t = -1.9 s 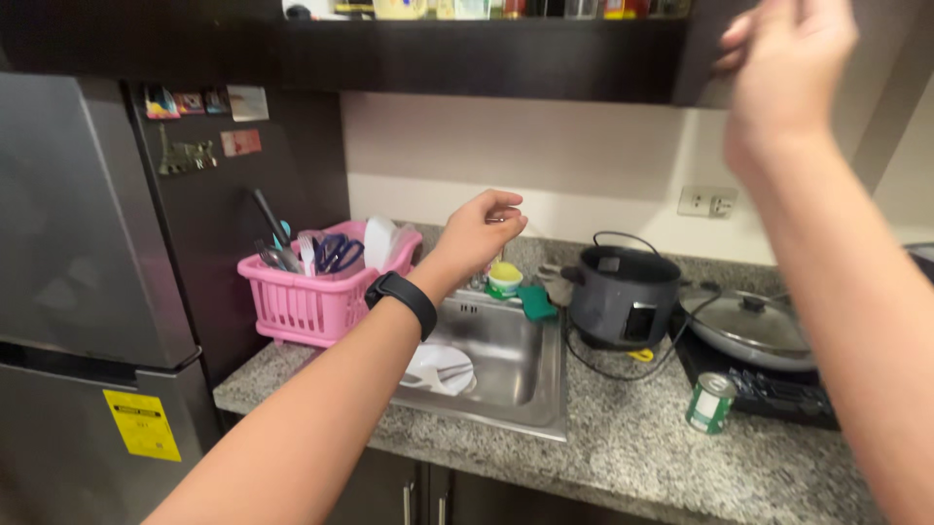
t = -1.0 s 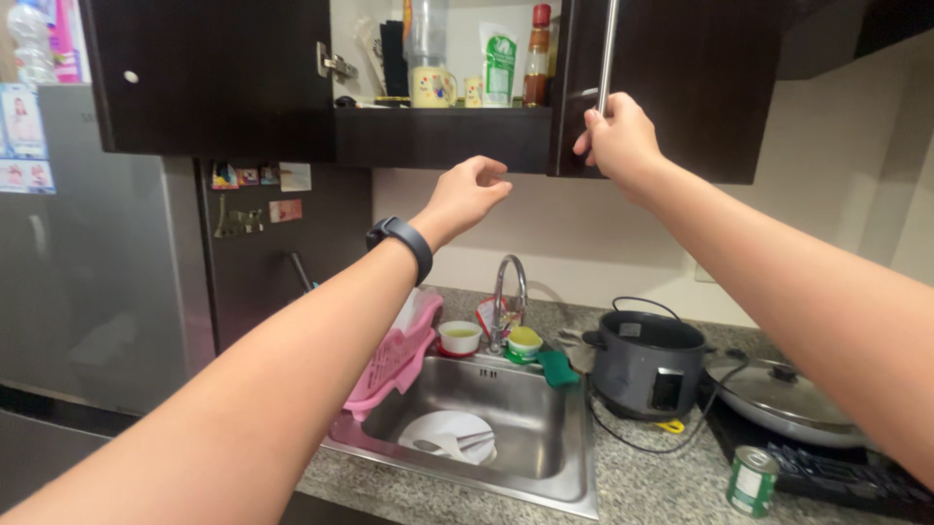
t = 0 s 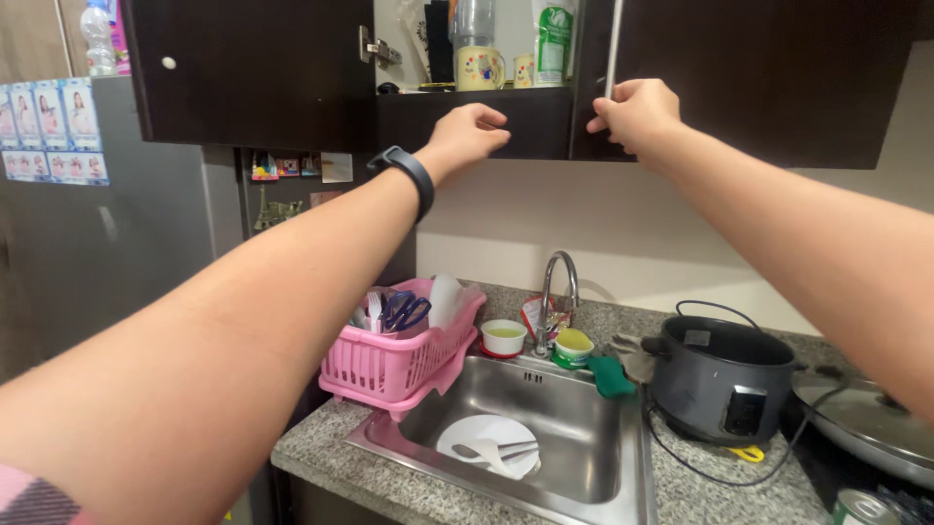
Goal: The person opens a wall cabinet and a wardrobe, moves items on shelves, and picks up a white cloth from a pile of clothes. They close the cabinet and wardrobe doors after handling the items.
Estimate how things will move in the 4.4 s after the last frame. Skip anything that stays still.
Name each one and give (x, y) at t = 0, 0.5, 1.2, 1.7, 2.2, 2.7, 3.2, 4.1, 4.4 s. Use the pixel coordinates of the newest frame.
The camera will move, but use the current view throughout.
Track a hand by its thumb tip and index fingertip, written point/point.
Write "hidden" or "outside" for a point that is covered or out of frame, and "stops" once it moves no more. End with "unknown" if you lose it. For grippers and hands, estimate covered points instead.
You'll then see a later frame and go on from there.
dark cabinet door with steel handle (right-hinged): (737, 80) (685, 107) (626, 116) (696, 127) stops
dark cabinet door with steel handle (left-hinged): (251, 73) (251, 73) (251, 73) (251, 73) (251, 73) (266, 82) (320, 93) (466, 117) (471, 125)
left hand: (504, 138)/(500, 123) (467, 147)/(466, 138) (427, 142)/(429, 134) (374, 148)/(376, 137) (192, 114)/(177, 91) (177, 114)/(152, 110) (260, 96)/(242, 100) (547, 123)/(516, 91) (575, 120)/(528, 101)
right hand: (601, 104)/(600, 111) (582, 113)/(580, 113) (566, 119)/(566, 120) (516, 169)/(534, 148) (339, 183)/(328, 172) (243, 142)/(232, 154) (309, 116)/(309, 111) (571, 156)/(557, 146) (603, 183)/(591, 174)

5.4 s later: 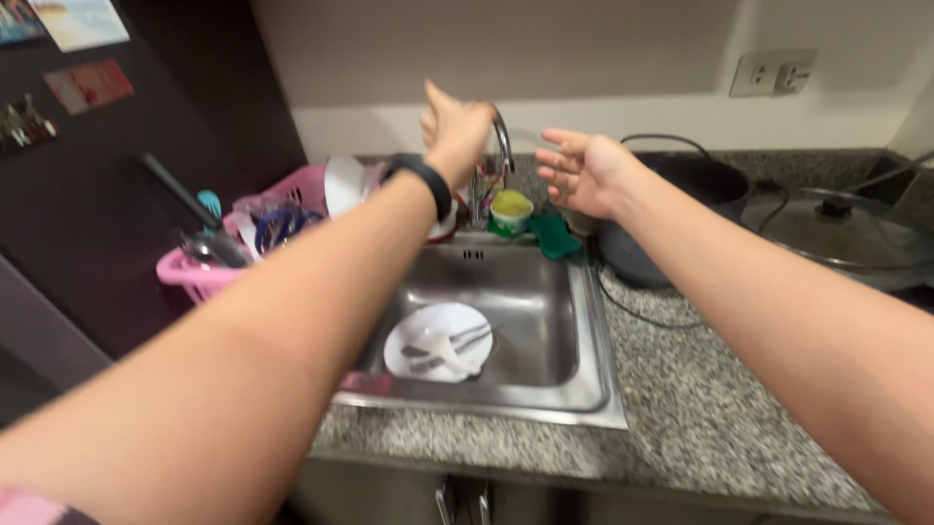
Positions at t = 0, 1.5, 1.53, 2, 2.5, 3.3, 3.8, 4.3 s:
left hand: (487, 109)/(422, 82) outside outside outside outside unknown
right hand: (563, 148)/(545, 133) (186, 467)/(163, 458) (159, 480)/(135, 470) outside outside unknown

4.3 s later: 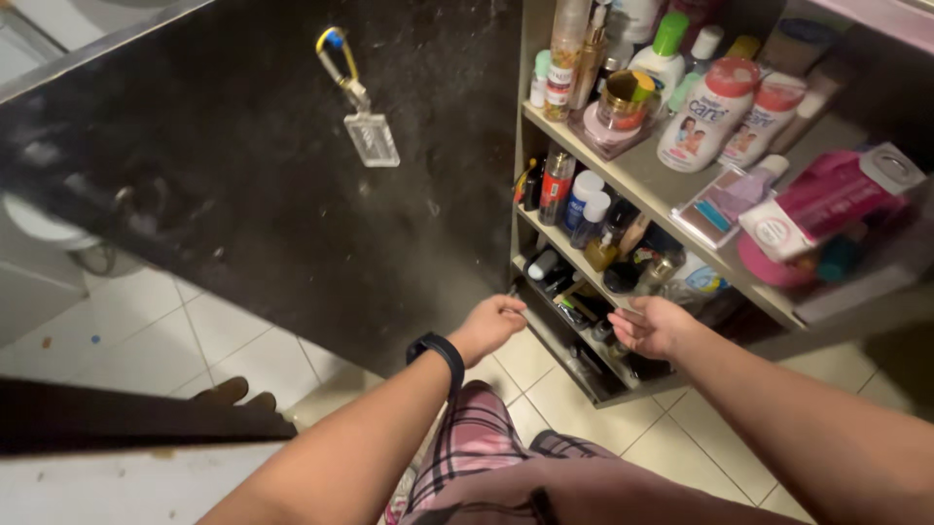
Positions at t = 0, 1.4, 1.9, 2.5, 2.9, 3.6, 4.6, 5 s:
clear glass bottle with gold cap: (658, 271) (644, 273) (643, 151) (659, 113) stops
small round black jar: (620, 277) (620, 277) (620, 277) (620, 277) (620, 277) (616, 285) (620, 285) (653, 274)
left hand: (524, 321)/(524, 309) (542, 252)/(549, 246) (581, 227)/(586, 184) (614, 166)/(615, 128) (609, 179)/(602, 126) (521, 242)/(521, 217) (565, 274)/(573, 265) (593, 280)/(600, 273)
right hand: (637, 303)/(629, 305) (637, 270)/(647, 255) (643, 137)/(661, 101) (665, 92)/(653, 43) (640, 135)/(633, 75) (620, 287)/(616, 292) (624, 287)/(618, 287) (648, 281)/(645, 275)

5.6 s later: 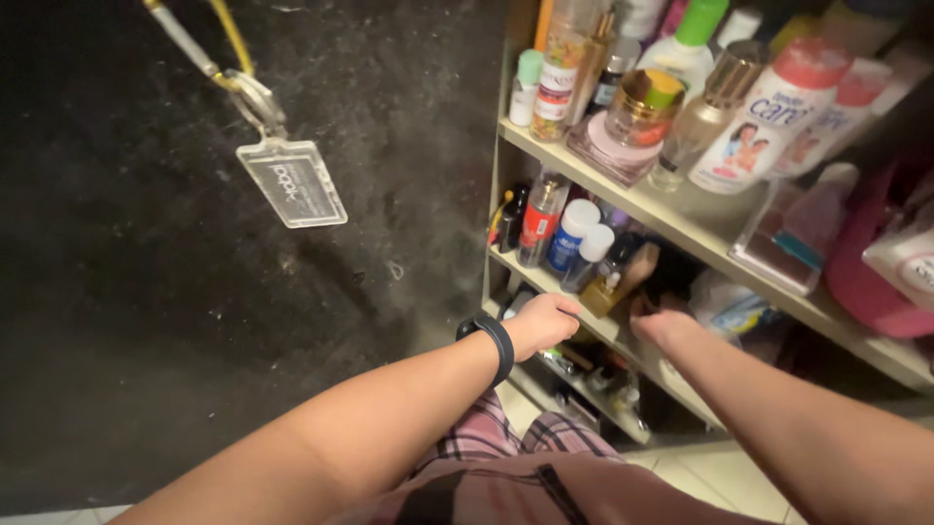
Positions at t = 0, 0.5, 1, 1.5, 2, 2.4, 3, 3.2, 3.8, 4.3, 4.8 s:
clear tub of cotton swabs: (703, 351) (703, 351) (703, 351) (703, 351) (703, 351) (703, 351) (703, 351) (703, 351) (703, 351) (701, 357) (660, 327)
pink and white carton: (905, 241) (905, 241) (905, 241) (905, 241) (905, 241) (905, 241) (905, 241) outside (931, 222) stops
left hand: (574, 329)/(582, 315) (594, 313)/(600, 297) (591, 309)/(595, 291) (587, 320)/(591, 304) (573, 316)/(575, 299) (603, 297)/(602, 280) (756, 308)/(760, 297) (739, 309)/(745, 295) (645, 321)/(650, 305) (534, 303)/(538, 291) (518, 301)/(516, 288)
right hand: (654, 284)/(648, 279) (654, 297)/(648, 293) (653, 282)/(647, 280) (669, 244)/(662, 242) (670, 266)/(663, 267) (664, 314)/(660, 308) outside/(872, 309) outside/(901, 260) (807, 355)/(786, 348) (723, 348)/(707, 350) (673, 315)/(664, 318)

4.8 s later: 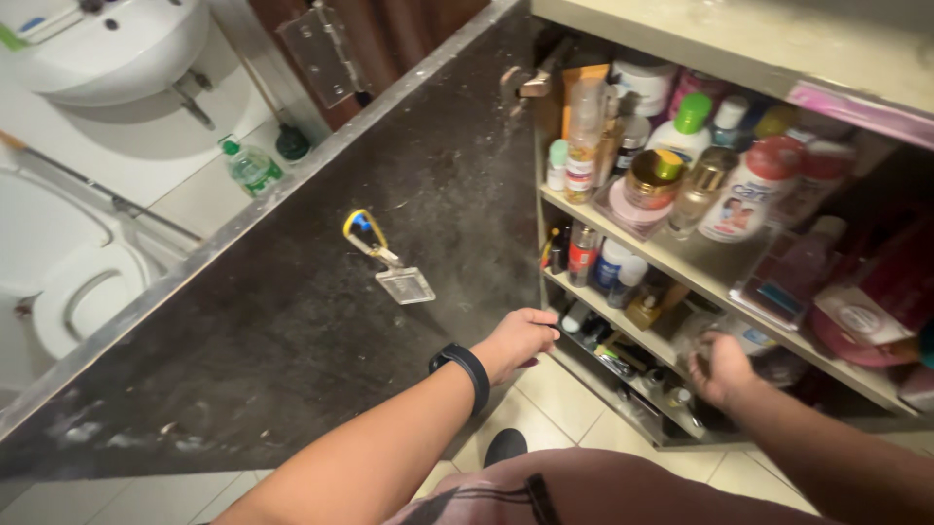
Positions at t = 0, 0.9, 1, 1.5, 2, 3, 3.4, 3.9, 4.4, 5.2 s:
clear tub of cotton swabs: (698, 344) (704, 324) stops
left hand: (556, 336)/(557, 324) (617, 382)/(617, 364) (635, 394)/(637, 374) (570, 427)/(569, 402) (491, 428)/(477, 389) unknown
right hand: (707, 336)/(700, 337) (751, 406)/(743, 405) (767, 410)/(757, 405) (715, 441)/(699, 424) (733, 478)/(723, 439) outside outside outside (912, 441)/(856, 432) outside

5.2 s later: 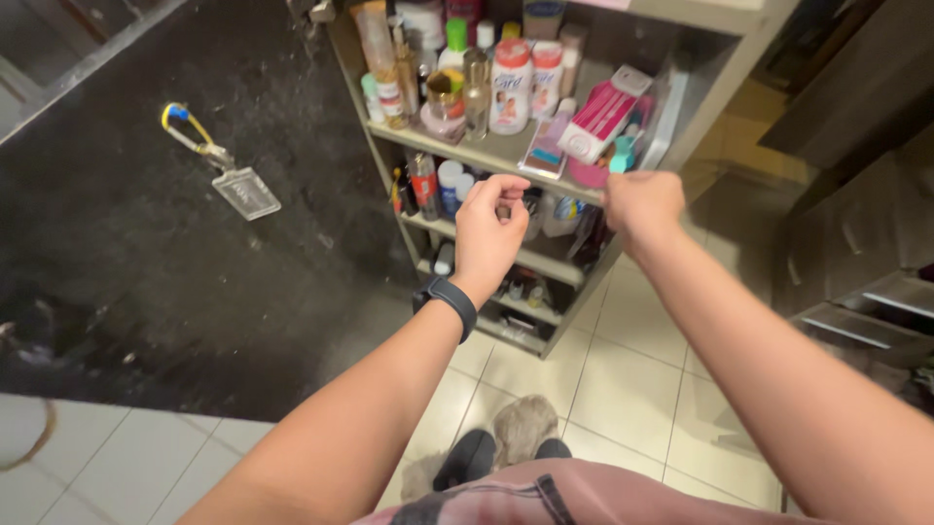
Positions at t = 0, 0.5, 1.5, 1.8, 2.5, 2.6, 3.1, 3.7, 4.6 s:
thin pink stick: hidden hidden (528, 476) (528, 476) (528, 476) (528, 476) (528, 476) (522, 473) (503, 455)
left hand: (518, 204)/(524, 183) (484, 236)/(489, 219) (554, 337)/(556, 326) (593, 380)/(592, 370) (509, 451)/(508, 440) (502, 465)/(503, 457) (497, 486)/(493, 478) (469, 477)/(466, 466) (495, 453)/(490, 451)
right hand: (611, 179)/(606, 193) (619, 162)/(603, 155) (655, 329)/(649, 319) (732, 353)/(720, 340) (617, 430)/(608, 427) (596, 437)/(587, 435) (529, 452)/(524, 452) (527, 478)/(535, 471) (516, 460)/(510, 458)

